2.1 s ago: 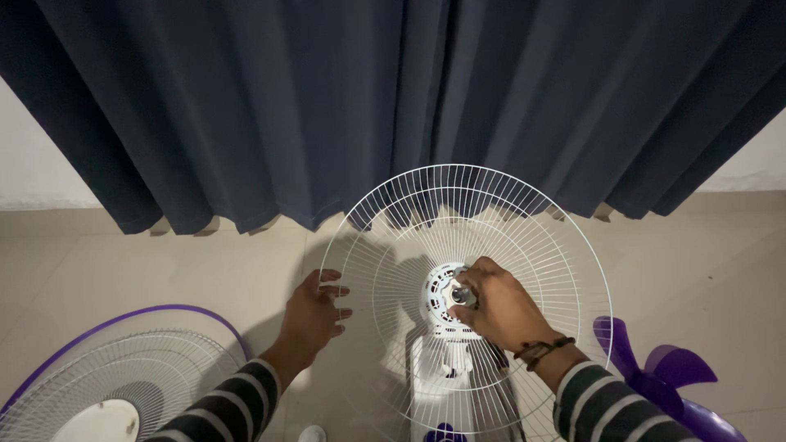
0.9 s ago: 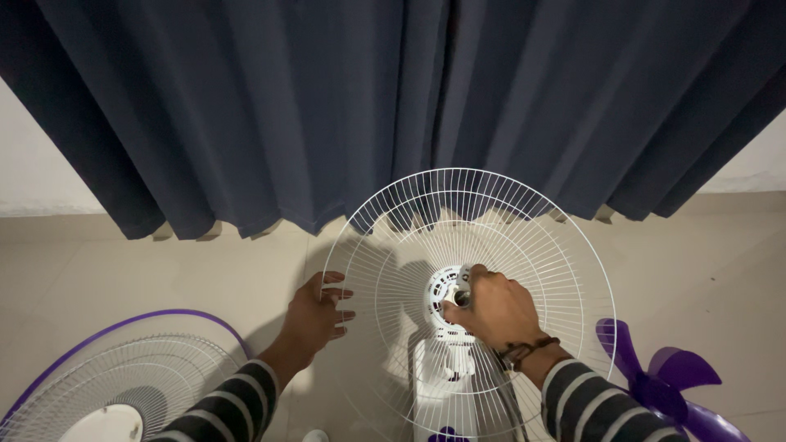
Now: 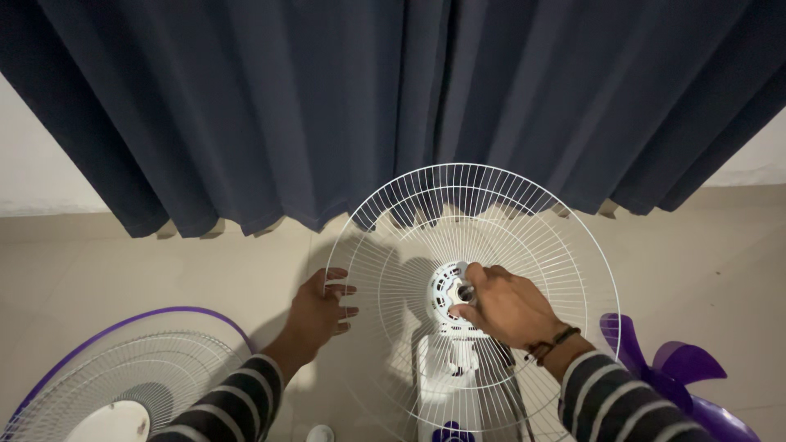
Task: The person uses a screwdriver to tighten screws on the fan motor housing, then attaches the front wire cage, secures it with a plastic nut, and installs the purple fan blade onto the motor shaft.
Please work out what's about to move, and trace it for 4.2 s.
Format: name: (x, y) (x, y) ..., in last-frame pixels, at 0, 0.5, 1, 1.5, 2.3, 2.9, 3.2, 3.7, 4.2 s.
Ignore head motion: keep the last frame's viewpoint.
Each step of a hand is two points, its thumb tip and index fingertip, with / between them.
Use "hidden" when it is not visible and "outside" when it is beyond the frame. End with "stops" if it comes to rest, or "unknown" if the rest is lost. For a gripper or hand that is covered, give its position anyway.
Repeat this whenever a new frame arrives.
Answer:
purple five-blade fan propeller: (668, 394) (668, 394) (668, 394) (668, 394) (668, 394) (668, 394) (668, 394) (680, 389) outside
left hand: (337, 290)/(348, 277) (337, 287)/(348, 275) (337, 287)/(348, 275) (338, 288)/(349, 276) (350, 248)/(340, 217) (699, 365)/(691, 317) (694, 393)/(675, 350) (653, 387)/(625, 347) (677, 292)/(626, 244)
right hand: (454, 310)/(476, 282) (453, 306)/(482, 283) (450, 301)/(481, 284) (451, 299)/(482, 288) (562, 286)/(571, 275) (702, 386)/(716, 385) outside outside outside

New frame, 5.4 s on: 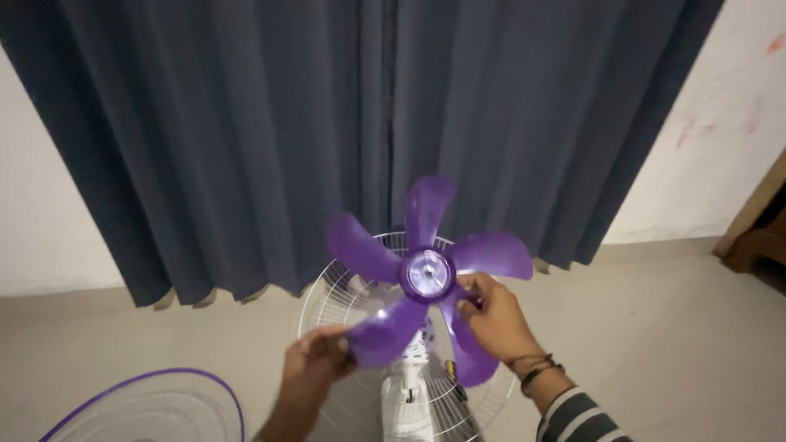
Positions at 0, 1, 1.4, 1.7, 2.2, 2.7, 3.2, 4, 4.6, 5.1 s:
purple five-blade fan propeller: (427, 274) (420, 309) (415, 310) (415, 309) (415, 312) (418, 311) (418, 311) (412, 309) (414, 312) (416, 315)
left hand: (342, 342)/(347, 335) (354, 380)/(356, 375) (372, 347)/(367, 340) (394, 324)/(387, 338) (389, 327)/(384, 336) (404, 325)/(401, 315) (420, 317)/(417, 312) (412, 310)/(413, 312) (372, 271)/(371, 278) (355, 341)/(352, 312)
right hand: (464, 305)/(458, 280) (456, 329)/(447, 318) (452, 328)/(444, 314) (449, 329)/(440, 316) (435, 343)/(437, 341) (450, 326)/(444, 303) (450, 329)/(453, 319) (452, 350)/(452, 363) (464, 315)/(454, 311) (450, 328)/(440, 285)

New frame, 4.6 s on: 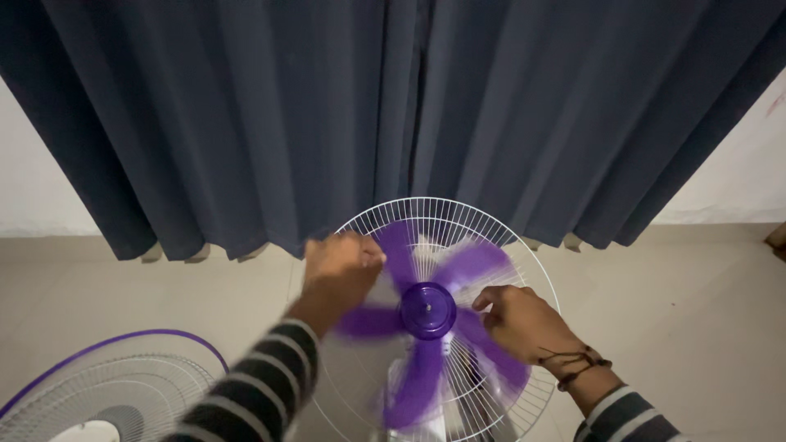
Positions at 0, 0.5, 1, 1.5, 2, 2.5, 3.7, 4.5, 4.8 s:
round white blade cap: hidden hidden hidden hidden outside outside hidden (407, 207) (461, 209)
left hand: (379, 258)/(377, 265) (355, 341)/(353, 302) (354, 346)/(353, 325) (305, 289)/(327, 279) (322, 309)/(325, 293) (310, 303)/(318, 289) (217, 341)/(228, 337) (229, 185)/(312, 195) (303, 184)/(366, 202)
right hand: (490, 319)/(476, 311) (470, 332)/(461, 278) (482, 325)/(465, 277) (490, 352)/(484, 360) (483, 354)/(451, 345) (382, 353)/(389, 338) (262, 426)/(267, 418) (431, 208)/(402, 192) (495, 218)/(463, 200)

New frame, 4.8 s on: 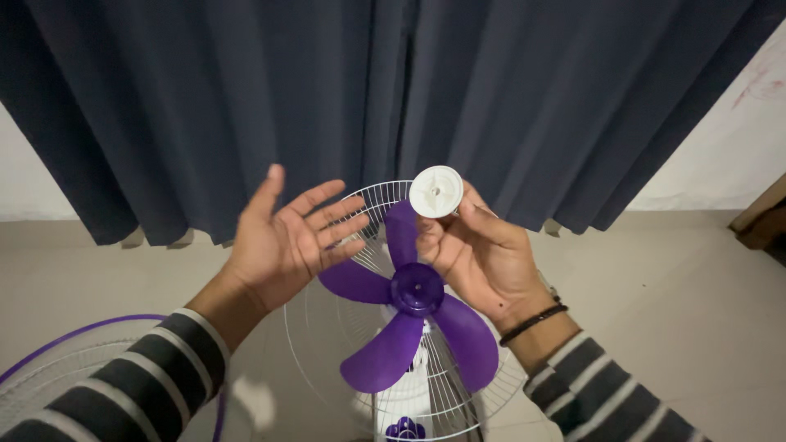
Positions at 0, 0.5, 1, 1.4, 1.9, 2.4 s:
round white blade cap: (436, 192) (418, 218) (404, 213) (410, 267) (420, 281) (420, 283)
left hand: (278, 168)/(344, 187) (400, 199)/(410, 208) (384, 203)/(397, 202) (333, 254)/(315, 228) (338, 269)/(317, 262) (334, 270)/(326, 269)
right hand: (468, 199)/(437, 182) (417, 229)/(417, 203) (406, 231)/(400, 193) (419, 280)/(401, 251) (432, 287)/(412, 271) (425, 299)/(419, 280)

